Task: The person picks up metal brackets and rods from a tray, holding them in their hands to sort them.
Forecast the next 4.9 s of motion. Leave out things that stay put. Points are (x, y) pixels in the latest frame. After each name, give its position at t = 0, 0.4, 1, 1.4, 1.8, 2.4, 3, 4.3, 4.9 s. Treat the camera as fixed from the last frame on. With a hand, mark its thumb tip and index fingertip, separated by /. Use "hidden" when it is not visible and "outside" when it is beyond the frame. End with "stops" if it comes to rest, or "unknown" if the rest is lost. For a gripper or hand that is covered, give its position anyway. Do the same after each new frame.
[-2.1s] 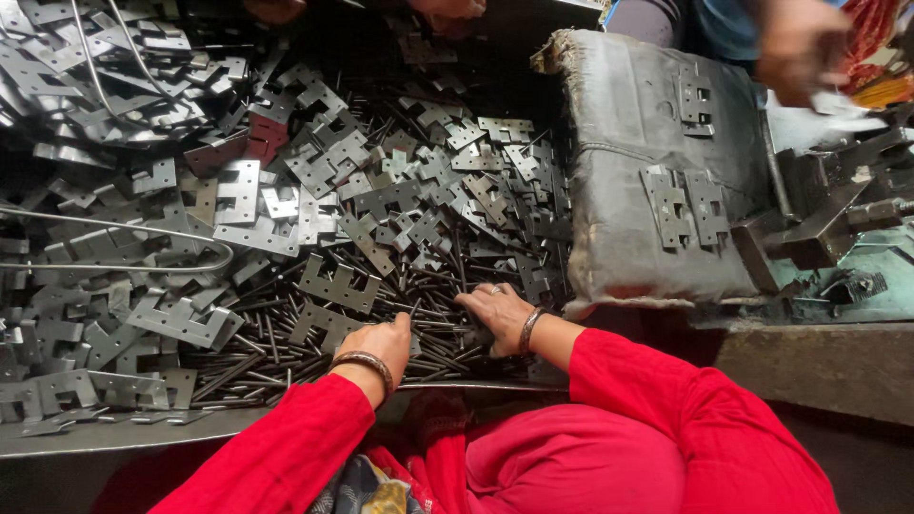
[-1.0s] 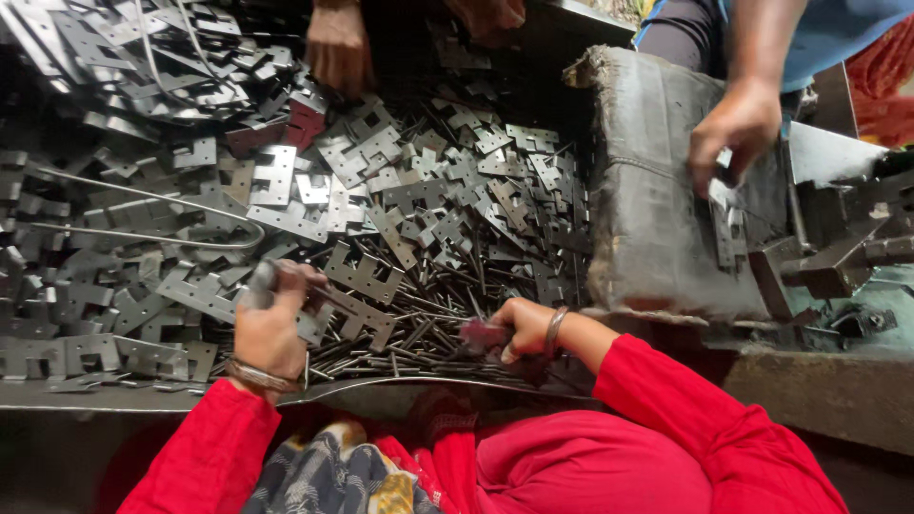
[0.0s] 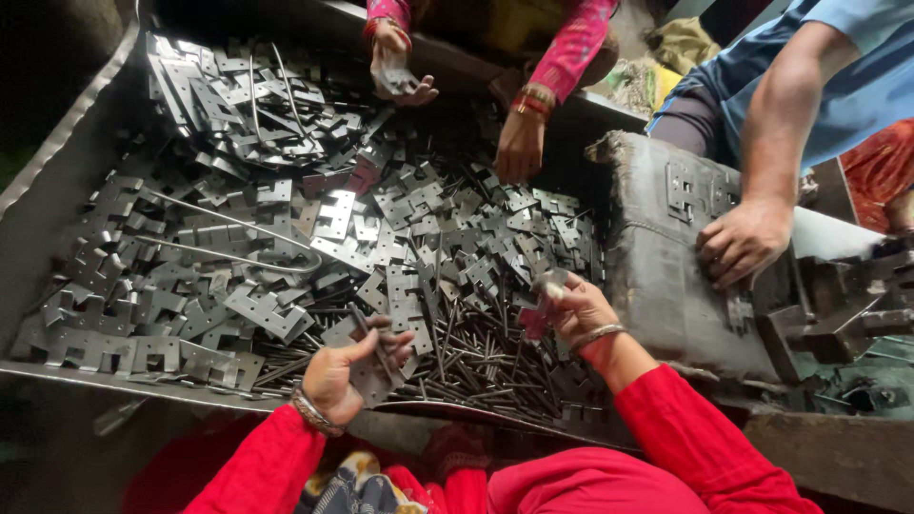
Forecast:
notched steel hinge bracket: (364, 357) (447, 354) (706, 258) (697, 275) (697, 275) (697, 275) hidden hidden hidden
notched steel hinge bracket: (541, 306) (467, 374) hidden hidden hidden hidden hidden hidden hidden
notched steel hinge bracket: hidden hidden hidden hidden (330, 284) (318, 286) (442, 328) (724, 292) (724, 292)
notched steel hinge bracket: hidden hidden hidden hidden hidden (539, 283) (451, 332) hidden hidden
notched steel hinge bracket: hidden hidden hidden hidden hidden hidden hidden (337, 263) (414, 275)
notched steel hinge bracket: hidden hidden hidden hidden hidden hidden hidden (461, 288) (550, 280)
left hand: (371, 331)/(388, 320) (440, 313)/(468, 318) (391, 336)/(369, 314) (390, 325)/(394, 321) (336, 294)/(341, 269) (331, 303)/(340, 291) (410, 290)/(450, 296) (324, 244)/(326, 232) (423, 279)/(421, 266)
right hand: (546, 288)/(544, 274) (478, 362)/(449, 324) (700, 279)/(715, 240) (444, 317)/(408, 273) (437, 309)/(418, 300) (577, 263)/(547, 276) (459, 331)/(446, 295) (481, 295)/(449, 287) (553, 273)/(552, 253)

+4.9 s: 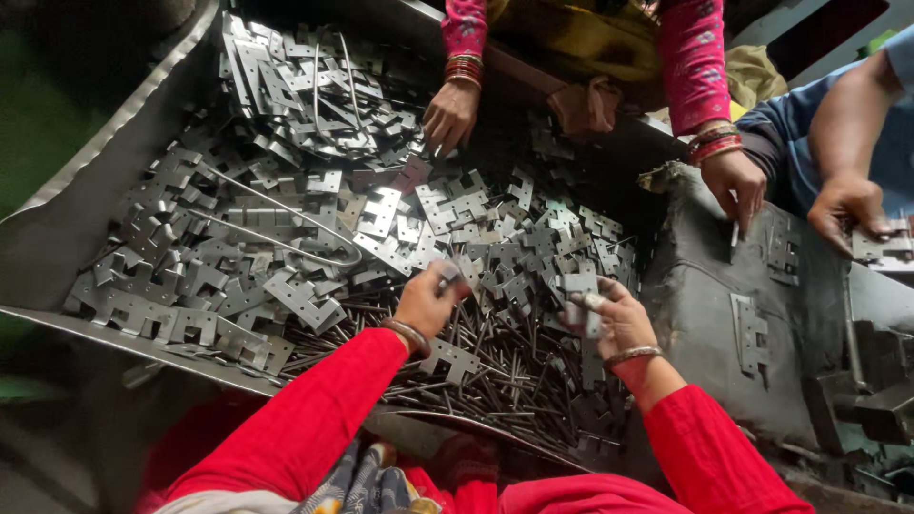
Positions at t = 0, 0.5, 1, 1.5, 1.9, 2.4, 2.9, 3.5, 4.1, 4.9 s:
notched steel hinge bracket: (448, 278) (500, 314) (646, 334) (807, 356) (807, 356) (807, 356) hidden hidden hidden hidden
notched steel hinge bracket: (581, 303) (505, 316) hidden hidden hidden hidden hidden hidden hidden hidden
notched steel hinge bracket: hidden hidden (337, 305) (424, 302) (366, 263) (423, 346) (431, 315) (613, 258) (756, 329) hidden
notched steel hinge bracket: (450, 360) (450, 360) (450, 360) (450, 360) (441, 354) (541, 318) (517, 300) (610, 258) hidden hidden
notched steel hinge bracket: hidden hidden hidden hidden hidden hidden hidden hidden (504, 364) (479, 365)
left hand: (454, 283)/(453, 269) (515, 338)/(515, 310) (320, 301)/(339, 281) (407, 292)/(409, 294) (356, 242)/(363, 229) (404, 345)/(408, 340) (415, 281)/(446, 282) (329, 326)/(327, 325) (474, 356)/(478, 352) (454, 377)/(464, 347)
right hand: (587, 296)/(586, 275) (526, 346)/(516, 303) (804, 336)/(837, 308) (625, 319)/(610, 293) (487, 379)/(456, 363) (541, 323)/(535, 306) (517, 315)/(518, 267) (629, 298)/(635, 260) (595, 295)/(596, 270) (572, 288)/(575, 271)

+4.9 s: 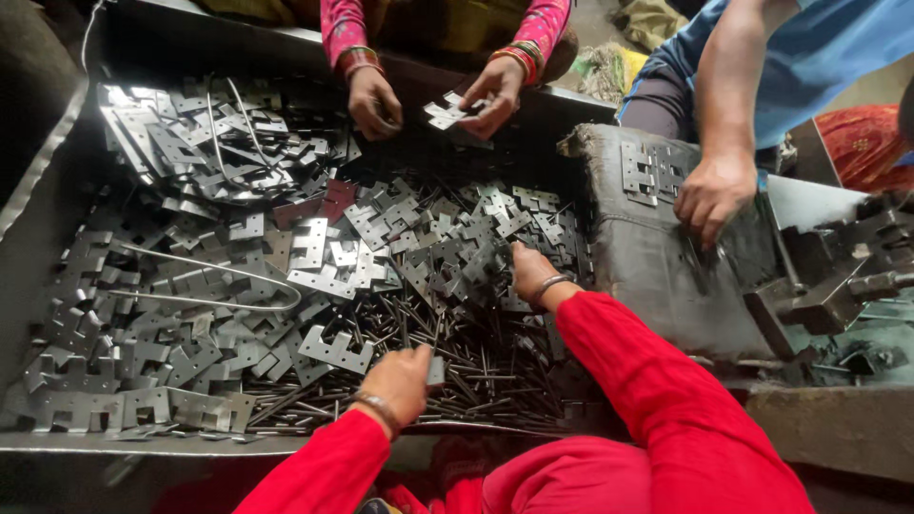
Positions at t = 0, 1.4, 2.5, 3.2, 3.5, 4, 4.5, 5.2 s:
notched steel hinge bracket: (433, 371) (402, 371) (681, 236) (678, 274) stops
notched steel hinge bracket: (336, 348) (336, 348) (358, 352) (281, 320) (392, 382) (365, 342) (437, 323) (592, 246)
notched steel hinge bracket: hidden hidden (412, 362) (412, 362) (418, 346) (483, 312) (444, 321) (589, 248)
left hand: (416, 388)/(419, 356) (368, 338)/(410, 324) (338, 360)/(352, 345) (309, 313)/(315, 287) (377, 384)/(376, 381) (383, 325)/(392, 319) (413, 377)/(410, 347) (365, 372)/(363, 367)
right hand: (517, 269)/(515, 252) (425, 338)/(412, 317) (682, 258)/(686, 228) (438, 375)/(405, 349) (459, 360)/(430, 351) (495, 318)/(485, 287) (467, 341)/(448, 299) (605, 269)/(610, 233)

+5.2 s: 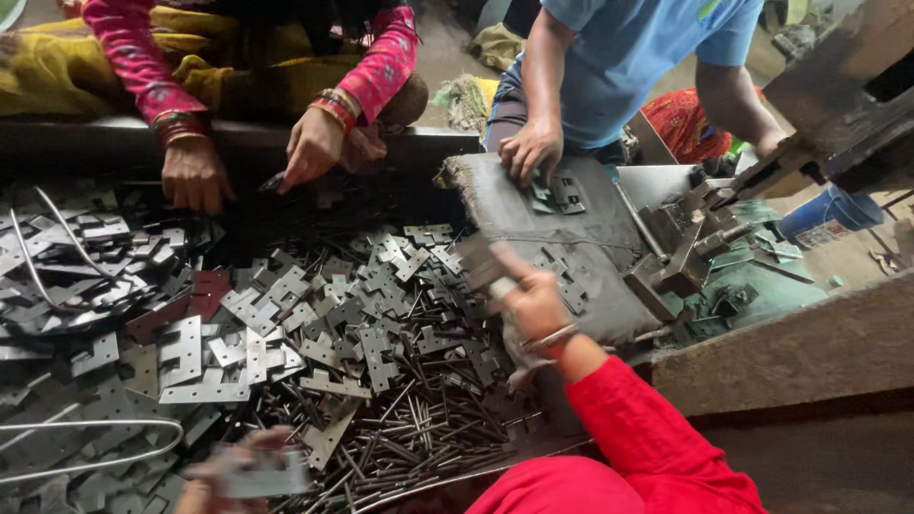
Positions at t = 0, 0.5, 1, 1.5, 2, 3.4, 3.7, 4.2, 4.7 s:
notched steel hinge bracket: (483, 264) (593, 254) (593, 254) hidden hidden hidden hidden hidden hidden
notched steel hinge bracket: (267, 474) (270, 492) (238, 482) (301, 470) (390, 392) (470, 315) (559, 224) (568, 255) (568, 255)
notched steel hinge bracket: hidden hidden (385, 332) (360, 380) (396, 370) (463, 304) hidden hidden hidden
notched steel hinge bracket: hidden hidden hidden hidden hidden (166, 471) (300, 432) (300, 407) (130, 503)
left hand: (287, 463)/(284, 457) (272, 511)/(255, 499) (235, 512)/(244, 486) (311, 432)/(322, 398) (209, 507)/(212, 487) (148, 494)/(157, 443) (300, 436)/(282, 418) (309, 412)/(291, 410) (160, 501)/(116, 443)
right hand: (500, 282)/(495, 247) (501, 275)/(493, 252) (411, 355)/(395, 313) (379, 392)/(351, 363) (424, 373)/(399, 348) (490, 321)/(467, 293) (570, 251)/(566, 213) (384, 385)/(360, 345) (424, 340)/(395, 332)

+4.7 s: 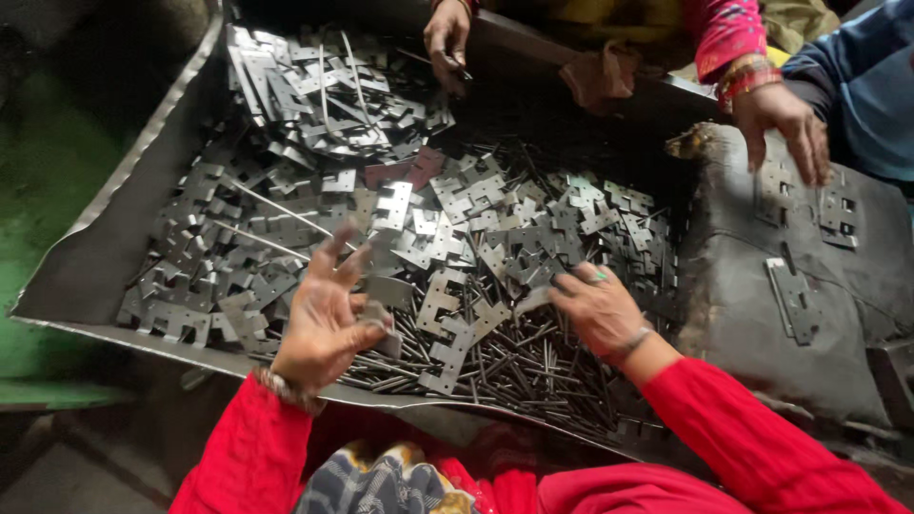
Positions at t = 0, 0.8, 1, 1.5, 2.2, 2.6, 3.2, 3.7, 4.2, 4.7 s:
notched steel hinge bracket: (380, 307) (418, 280) (365, 265) (484, 339) (810, 269) (790, 297) (790, 297) hidden hidden hidden
notched steel hinge bracket: (536, 297) (565, 322) (550, 327) (488, 328) hidden hidden hidden hidden hidden hidden
notched steel hinge bracket: (448, 357) (448, 357) (448, 357) (452, 361) (457, 367) (431, 301) (449, 368) (466, 332) (749, 264) (792, 296)
notched steel hinge bracket: hidden hidden hidden hidden (486, 321) (486, 321) (511, 317) (522, 296) (748, 265) hidden
short steel rod: hidden hidden (413, 285) (481, 339) hidden hidden hidden hidden hidden hidden
left hand: (366, 319)/(358, 260) (406, 279)/(406, 282) (388, 270)/(395, 270) (465, 313)/(497, 308) (458, 365)/(460, 330) (396, 281)/(420, 278) (429, 365)/(431, 362) (460, 297)/(483, 295) (457, 348)/(455, 318) (470, 346)/(468, 331)
right hand: (574, 309)/(551, 289) (590, 337)/(579, 317) (567, 350)/(555, 321) (522, 355)/(496, 341) (803, 295)/(816, 265) (507, 324)/(496, 273) (530, 311)/(527, 295) (531, 307)/(531, 261) (750, 287)/(760, 248) (603, 300)/(593, 283)

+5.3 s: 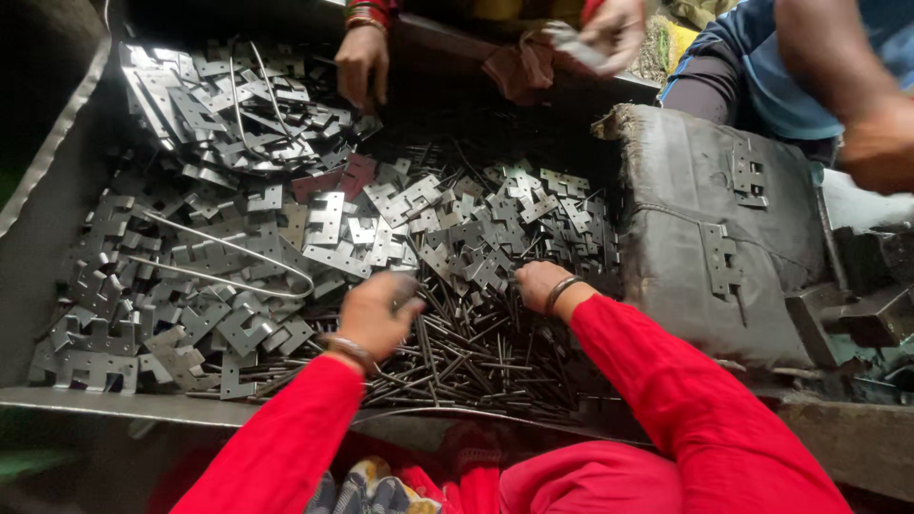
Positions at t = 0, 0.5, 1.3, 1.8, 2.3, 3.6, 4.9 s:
notched steel hinge bracket: (404, 293) (461, 338) (520, 289) (627, 278) (729, 268) hidden hidden
notched steel hinge bracket: hidden (556, 285) (524, 287) hidden hidden hidden hidden
notched steel hinge bracket: hidden hidden hidden hidden (322, 307) (408, 339) (695, 255)
notched steel hinge bracket: hidden hidden hidden hidden (471, 256) (423, 316) hidden
left hand: (412, 303)/(410, 287) (451, 330)/(456, 327) (402, 346)/(380, 326) (292, 339)/(285, 332) (303, 296)/(332, 294) (411, 328)/(422, 314) (324, 369)/(326, 328)
right hand: (526, 291)/(525, 290) (560, 260)/(550, 257) (553, 292)/(543, 261) (687, 249)/(691, 221) (484, 291)/(464, 238) (446, 320)/(410, 288) (562, 268)/(543, 242)

